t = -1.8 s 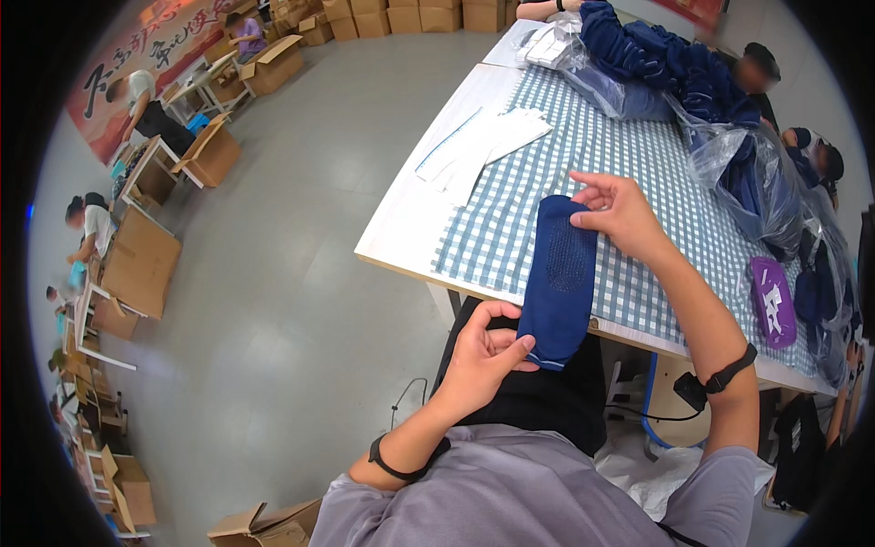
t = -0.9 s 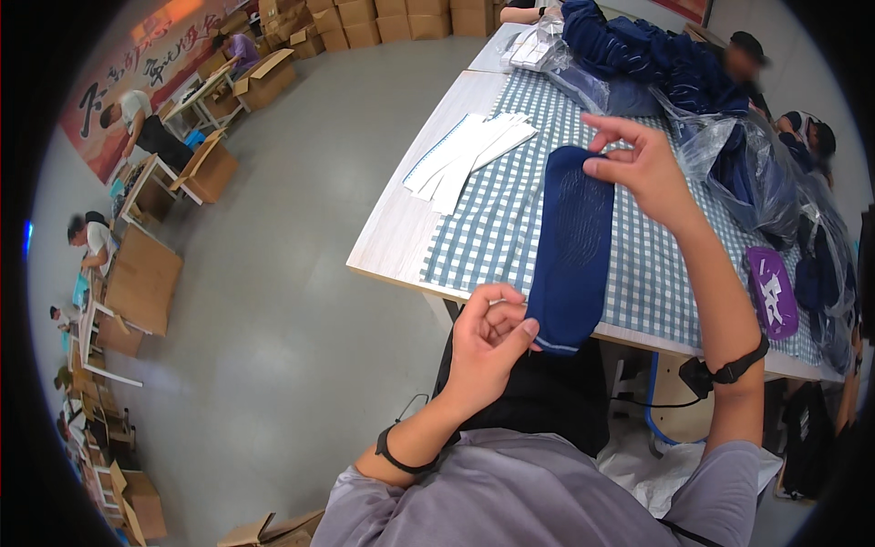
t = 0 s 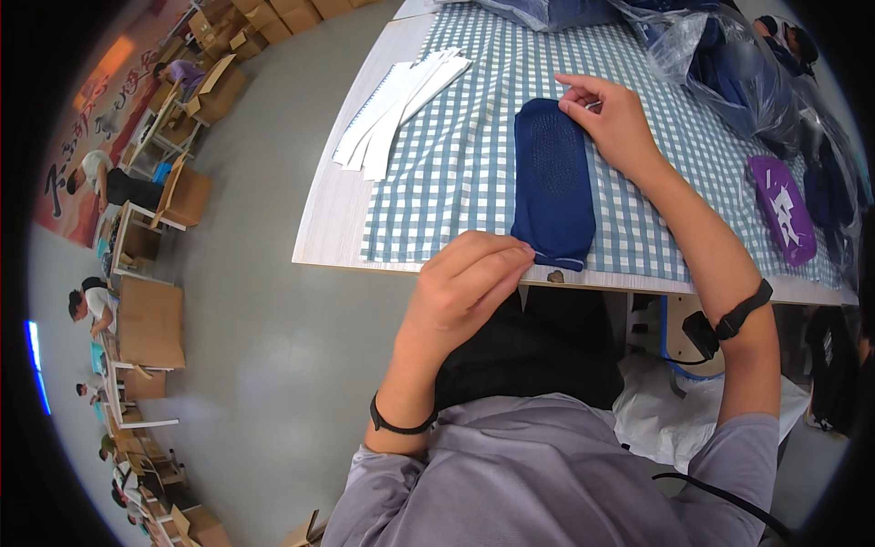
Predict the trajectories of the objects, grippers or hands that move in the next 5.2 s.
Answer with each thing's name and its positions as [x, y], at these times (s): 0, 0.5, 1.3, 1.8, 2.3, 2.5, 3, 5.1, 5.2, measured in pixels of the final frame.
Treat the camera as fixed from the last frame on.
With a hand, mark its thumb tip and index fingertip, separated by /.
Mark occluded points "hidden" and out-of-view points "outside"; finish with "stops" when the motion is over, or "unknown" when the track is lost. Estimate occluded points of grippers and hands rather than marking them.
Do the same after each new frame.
navy blue fabric sleeve: [554, 183] [576, 185] [574, 214] stops
left hand: [515, 265]/[522, 252] [527, 274]/[530, 257] [841, 368]/[843, 332] unknown

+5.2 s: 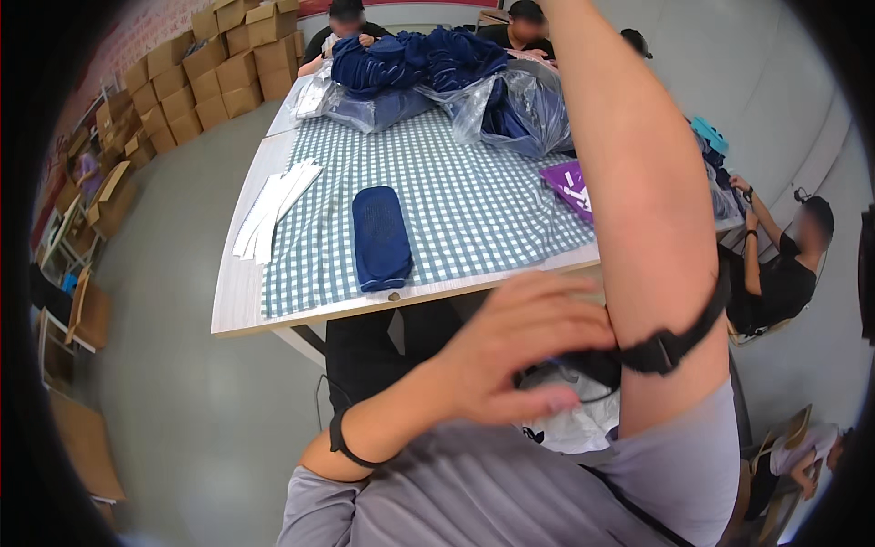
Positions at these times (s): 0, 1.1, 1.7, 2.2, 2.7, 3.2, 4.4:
navy blue fabric sleeve: [381, 238] [343, 247] [363, 249] [358, 261] [363, 252] [356, 248] [355, 252]
left hand: [544, 385]/[555, 321] [350, 311]/[347, 300] [346, 313]/[336, 302] [323, 323]/[313, 305] [356, 323]/[348, 309] [362, 317]/[364, 302] [349, 316]/[362, 306]
right hand: outside [354, 214]/[346, 208] [354, 232]/[343, 227] [337, 236]/[326, 232] [349, 237]/[341, 234] [403, 296]/[395, 288] [401, 303]/[401, 292]

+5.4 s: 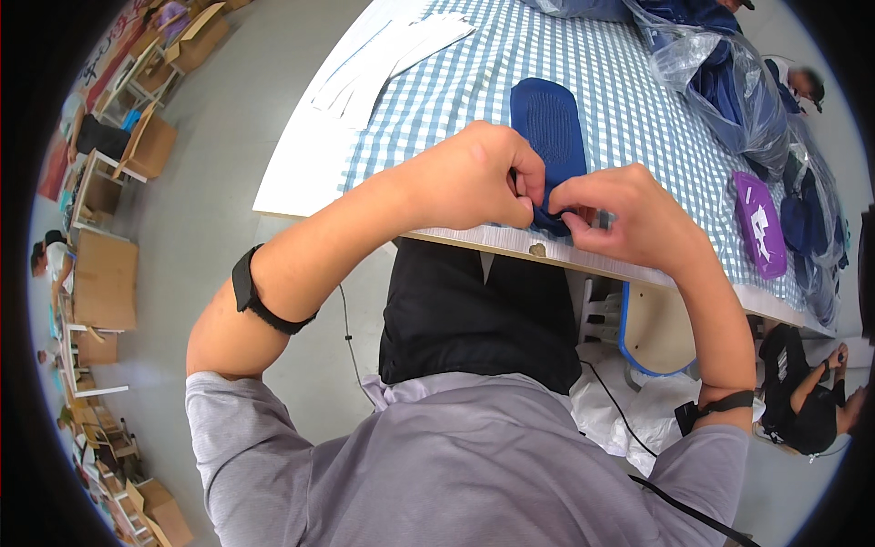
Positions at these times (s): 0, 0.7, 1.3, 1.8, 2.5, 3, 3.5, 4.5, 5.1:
navy blue fabric sleeve: [551, 153] [550, 154] [553, 148] [550, 149] [552, 150] [555, 151] [550, 150] [562, 137] [555, 136]
left hand: [513, 209]/[525, 204] [498, 234]/[513, 227] [508, 205]/[514, 196] [507, 209]/[521, 204] [510, 190]/[511, 188] [505, 187]/[510, 185] [515, 223]/[534, 212] [519, 174]/[536, 167] [521, 194]/[539, 182]
right hand: [571, 222]/[559, 215] [571, 240]/[567, 228] [568, 210]/[567, 208] [568, 222]/[564, 214] [564, 194]/[570, 197] [563, 230]/[573, 229] [563, 220]/[569, 214] [569, 184]/[572, 183] [571, 208]/[581, 203]

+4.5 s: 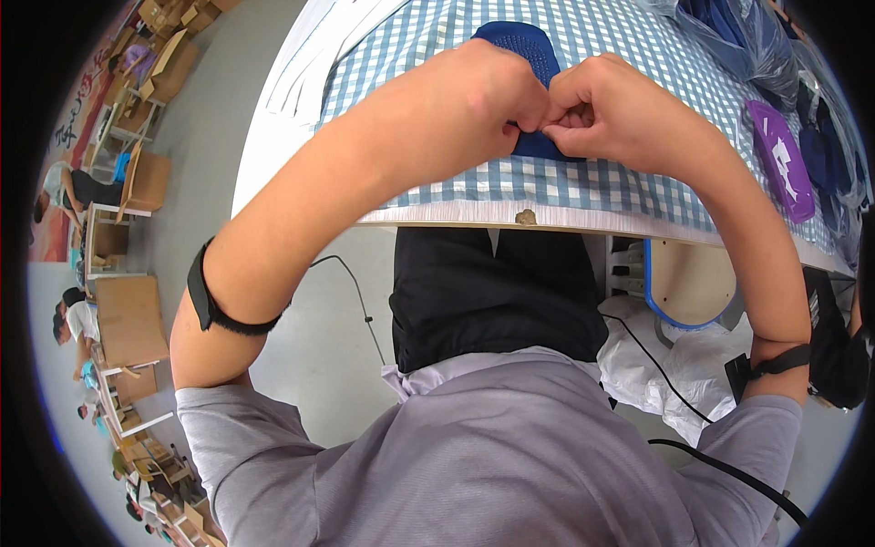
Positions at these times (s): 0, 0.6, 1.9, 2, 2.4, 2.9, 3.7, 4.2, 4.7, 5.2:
navy blue fabric sleeve: [539, 82] [529, 82] [524, 68] [525, 67] [539, 70] [529, 87] [528, 82] [530, 87] [528, 66] [525, 68]
left hand: [496, 133]/[515, 121] [503, 154]/[521, 137] [501, 137]/[520, 117] [500, 136]/[519, 116] [496, 124]/[515, 108] [494, 102]/[511, 97] [492, 126]/[504, 106] [494, 98]/[506, 93] [494, 114]/[515, 99] [481, 121]/[501, 104]
right hand: [557, 134]/[561, 132] [563, 161]/[573, 154] [548, 122]/[553, 115] [549, 123]/[554, 115] [547, 142]/[557, 132] [544, 114]/[546, 102] [545, 130]/[548, 113] [543, 108]/[535, 90] [546, 96]/[542, 86] [561, 124]/[566, 116]

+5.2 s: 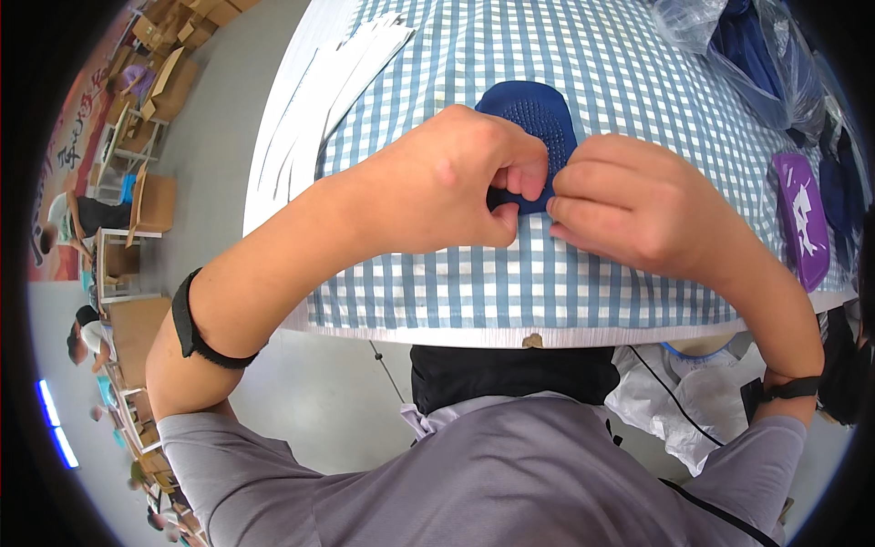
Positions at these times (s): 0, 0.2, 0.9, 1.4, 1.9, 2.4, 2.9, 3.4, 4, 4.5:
navy blue fabric sleeve: [541, 146] [542, 144] [535, 136] [541, 137] [534, 147] [538, 120] [535, 136] [531, 130] [544, 132] [549, 118]
left hand: [492, 209]/[513, 189] [495, 207]/[514, 186] [483, 196]/[512, 174] [488, 195]/[517, 169] [496, 171]/[511, 154] [491, 177]/[522, 157] [493, 168]/[513, 146] [489, 138]/[501, 121] [498, 144]/[520, 122] [503, 127]/[525, 110]
right hand: [579, 219]/[585, 213] [568, 207]/[571, 200] [565, 180]/[560, 164] [565, 211]/[565, 192] [555, 177]/[557, 156] [552, 155]/[554, 141] [560, 172]/[555, 153] [546, 141]/[551, 125] [558, 132]/[562, 118] [558, 128]/[557, 107]

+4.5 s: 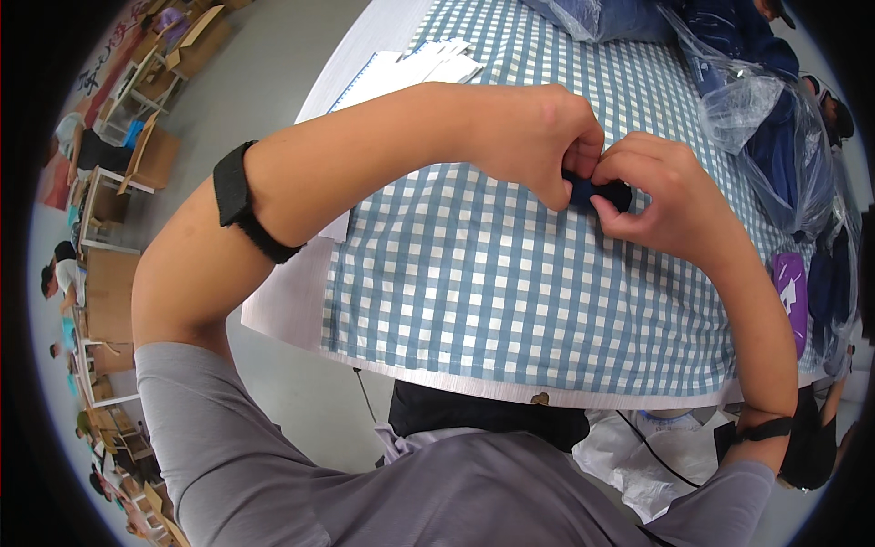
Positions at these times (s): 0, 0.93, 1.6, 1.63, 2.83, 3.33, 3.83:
navy blue fabric sleeve: [592, 193] [586, 181] [575, 163] [576, 162] [581, 146] [597, 269] [588, 259]
left hand: [548, 191]/[570, 178] [546, 184]/[564, 168] [549, 163]/[563, 150] [552, 161]/[567, 148] [546, 157]/[567, 127] [557, 285]/[585, 238] [528, 317]/[583, 187]
right hand: [598, 203]/[602, 185] [594, 175]/[592, 165] [588, 166]/[586, 154] [588, 165]/[586, 153] [591, 164]/[588, 133] [629, 295]/[608, 255] [611, 232]/[608, 251]

